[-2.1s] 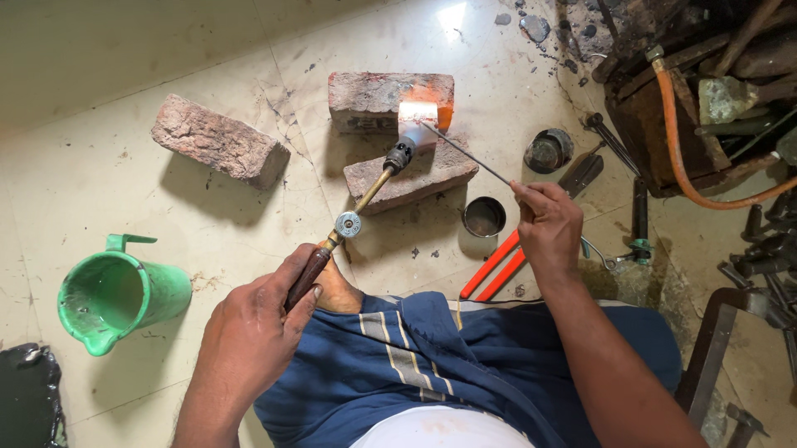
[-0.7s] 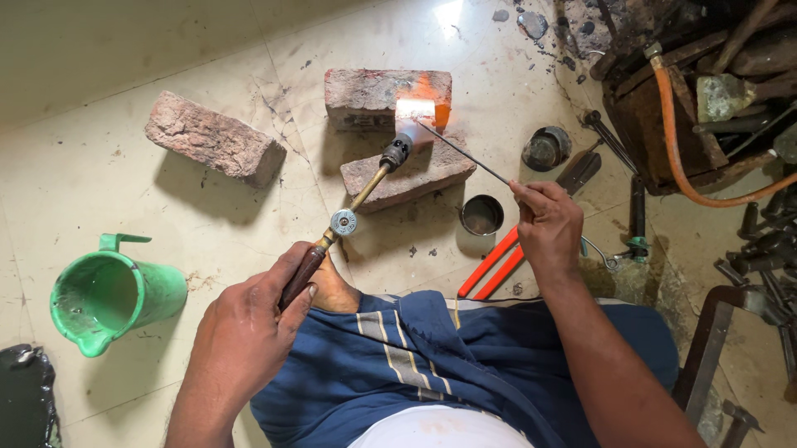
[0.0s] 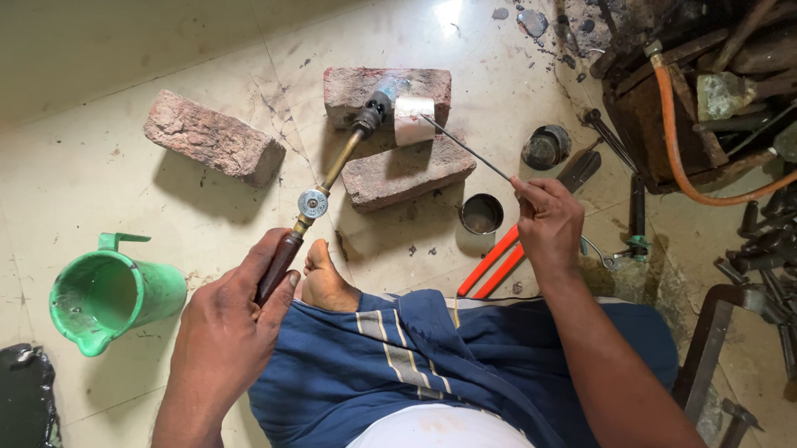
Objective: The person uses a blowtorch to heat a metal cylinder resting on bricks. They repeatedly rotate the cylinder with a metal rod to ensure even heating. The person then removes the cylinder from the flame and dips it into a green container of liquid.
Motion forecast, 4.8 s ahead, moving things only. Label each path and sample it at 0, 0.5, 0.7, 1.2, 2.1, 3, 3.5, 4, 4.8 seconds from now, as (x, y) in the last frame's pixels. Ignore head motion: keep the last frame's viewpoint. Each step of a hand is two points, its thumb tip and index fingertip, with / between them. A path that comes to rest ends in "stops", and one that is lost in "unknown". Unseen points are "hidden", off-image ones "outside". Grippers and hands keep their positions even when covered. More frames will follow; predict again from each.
brass blowtorch with dark handle: (314, 203) (341, 223) (340, 222) (338, 222) (342, 222) (323, 217) (338, 230) (338, 230) (349, 232)
left hand: (297, 278)/(282, 234) (312, 290)/(302, 241) (314, 289)/(303, 240) (311, 288)/(300, 240) (315, 288)/(304, 239) (303, 286)/(290, 236) (311, 295)/(301, 246) (311, 298)/(301, 248) (318, 298)/(310, 244)

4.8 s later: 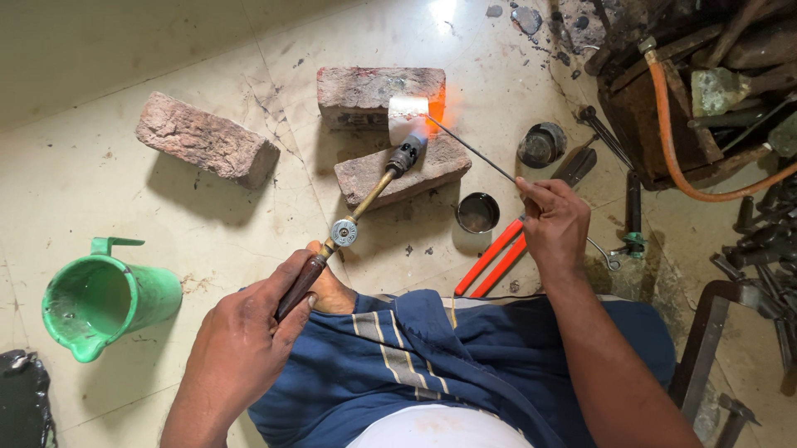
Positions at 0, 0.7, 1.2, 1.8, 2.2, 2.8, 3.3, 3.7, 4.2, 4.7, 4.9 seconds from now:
brass blowtorch with dark handle: (344, 233) (279, 214) (311, 233) (315, 236) (247, 225) (278, 225) (291, 227) stops
thin metal rod with looped end: (521, 185) (512, 184) (512, 184) (522, 187) (495, 194) (489, 195) (496, 196) (526, 173) (513, 144) (515, 149) (508, 149)
left hand: (313, 300)/(304, 245) (274, 288)/(256, 245) (286, 303)/(275, 257) (289, 303)/(276, 257) (246, 296)/(228, 259) (272, 293)/(252, 257) (280, 298)/(266, 256) stops
right hand: (529, 195)/(519, 177) (518, 190)/(510, 175) (518, 190)/(509, 174) (528, 196)/(519, 179) (501, 203)/(494, 188) (497, 203)/(489, 188) (501, 205)/(494, 189) (534, 183)/(523, 169) (505, 147)/(495, 135) (508, 155)/(501, 141) (505, 158)/(498, 143)

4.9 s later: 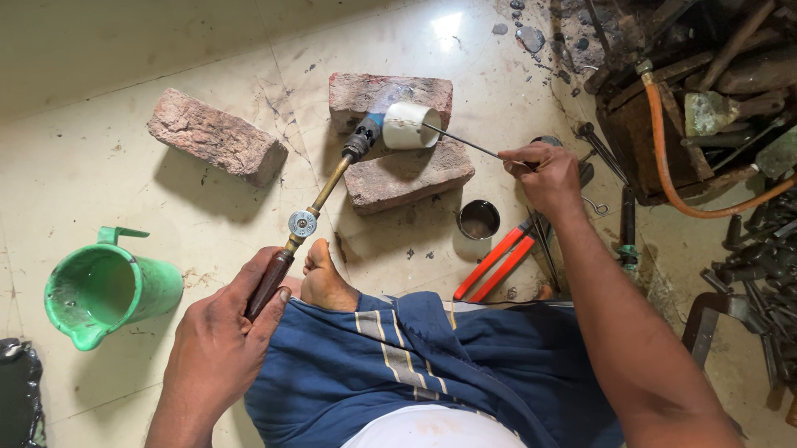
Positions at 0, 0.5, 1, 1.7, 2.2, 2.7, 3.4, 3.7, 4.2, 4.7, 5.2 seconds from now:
brass blowtorch with dark handle: (303, 224) (296, 223) (302, 220) (299, 224) (322, 217) (372, 184) (353, 167) (356, 171) stops
thin metal rod with looped end: (511, 159) (531, 165) (491, 186) (477, 225) (486, 206) (520, 208) (593, 126) (596, 116) (601, 109) (609, 106) (610, 102)
silver-white metal cylinder: (411, 126) (421, 125) (406, 121) (430, 122) (438, 110) stops
left hand: (289, 291)/(276, 247) (282, 290)/(269, 251) (290, 285)/(275, 248) (287, 291)/(271, 252) (303, 283)/(294, 242) (340, 246)/(334, 203) (329, 227)/(322, 193) (331, 229)/(324, 196) stops
right hand: (508, 167)/(502, 153) (521, 168)/(512, 159) (482, 183)/(477, 166) (472, 213)/(469, 199) (485, 199)/(482, 187) (520, 217)/(520, 200) (577, 128)/(558, 119) (576, 122)/(559, 116) (570, 114)/(558, 115) (578, 112)/(561, 114) (583, 113)/(561, 113)

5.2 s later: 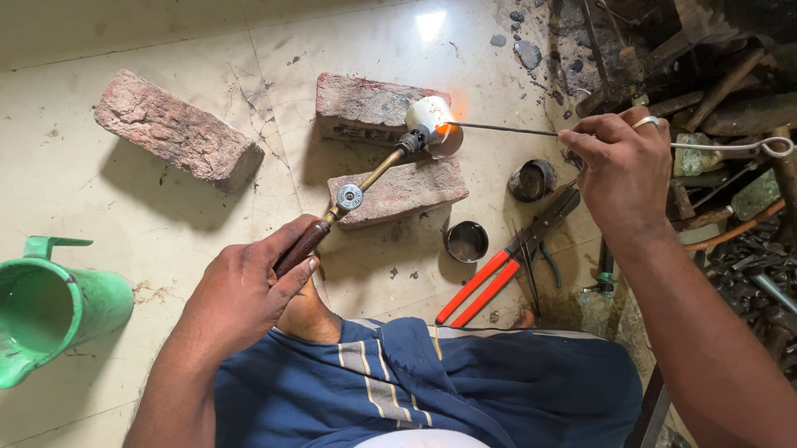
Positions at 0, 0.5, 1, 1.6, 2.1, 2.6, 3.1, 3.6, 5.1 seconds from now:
brass blowtorch with dark handle: (350, 197) (352, 200) (351, 199) (349, 198) (350, 199) (350, 200) (349, 200) (310, 175) (351, 201)
left hand: (320, 263)/(311, 221) (323, 265)/(316, 221) (323, 265)/(312, 223) (320, 265)/(312, 224) (322, 265)/(314, 223) (318, 267)/(311, 227) (318, 267)/(312, 225) (290, 254)/(276, 211) (319, 268)/(311, 228)

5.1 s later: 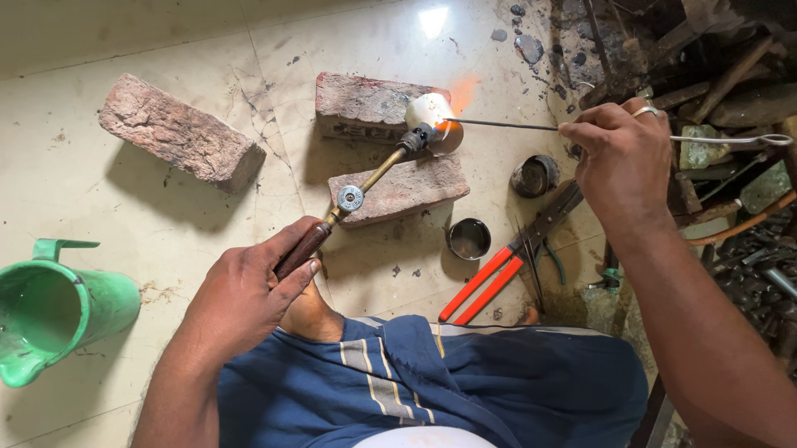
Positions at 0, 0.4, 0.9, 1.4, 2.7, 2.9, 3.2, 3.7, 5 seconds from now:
right hand: (589, 141)/(568, 138) (588, 141)/(567, 137) (587, 142)/(564, 135) (590, 144)/(568, 141) (582, 139)/(560, 135) (581, 137)/(560, 134) (581, 138)/(561, 136) (582, 139)/(561, 136) (573, 133)/(556, 133)

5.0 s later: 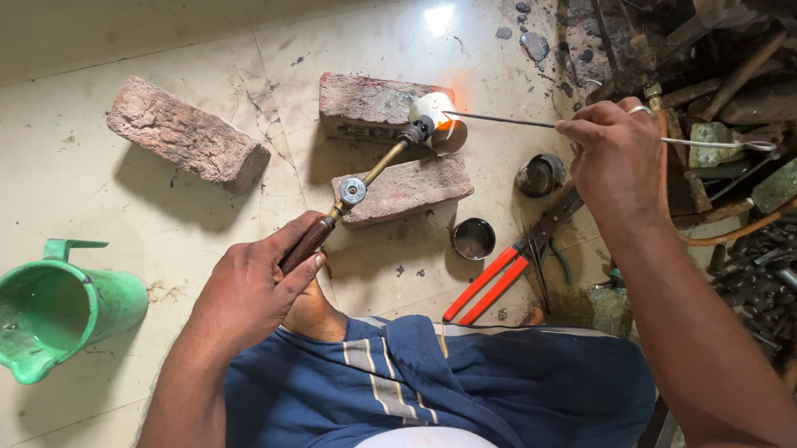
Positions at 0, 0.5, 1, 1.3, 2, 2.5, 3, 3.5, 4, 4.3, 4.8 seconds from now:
brass blowtorch with dark handle: (352, 190) (352, 191) (352, 190) (354, 191) (341, 190) (260, 199) (346, 266) (362, 289) (223, 277) (225, 272) (232, 267)
thin metal rod with looped end: (609, 133) (612, 136) (609, 135) (606, 133) (613, 137) (518, 267) (454, 303) stops
long metal tweezers: (537, 264) (537, 264) (537, 264) (537, 264) (537, 264) (537, 264) (537, 264) (537, 264) (537, 264) (535, 250) (512, 204)
left hand: (323, 261)/(314, 220) (322, 260)/(315, 219) (322, 261)/(314, 219) (323, 261)/(318, 220) (309, 262)/(300, 219) (252, 284)/(234, 231) (319, 339)/(307, 281) (329, 364)/(318, 306) (228, 336)/(207, 304) (231, 324)/(215, 299) (237, 319)/(223, 295)
right hand: (578, 131)/(561, 131) (581, 135)/(562, 131) (576, 132)/(560, 132) (575, 129)/(558, 130) (585, 136)/(567, 136) (503, 270)/(495, 247) (436, 299)/(456, 254) (343, 332)/(343, 302) (528, 253)/(551, 226) (532, 261)/(540, 250) (514, 217)/(512, 205)

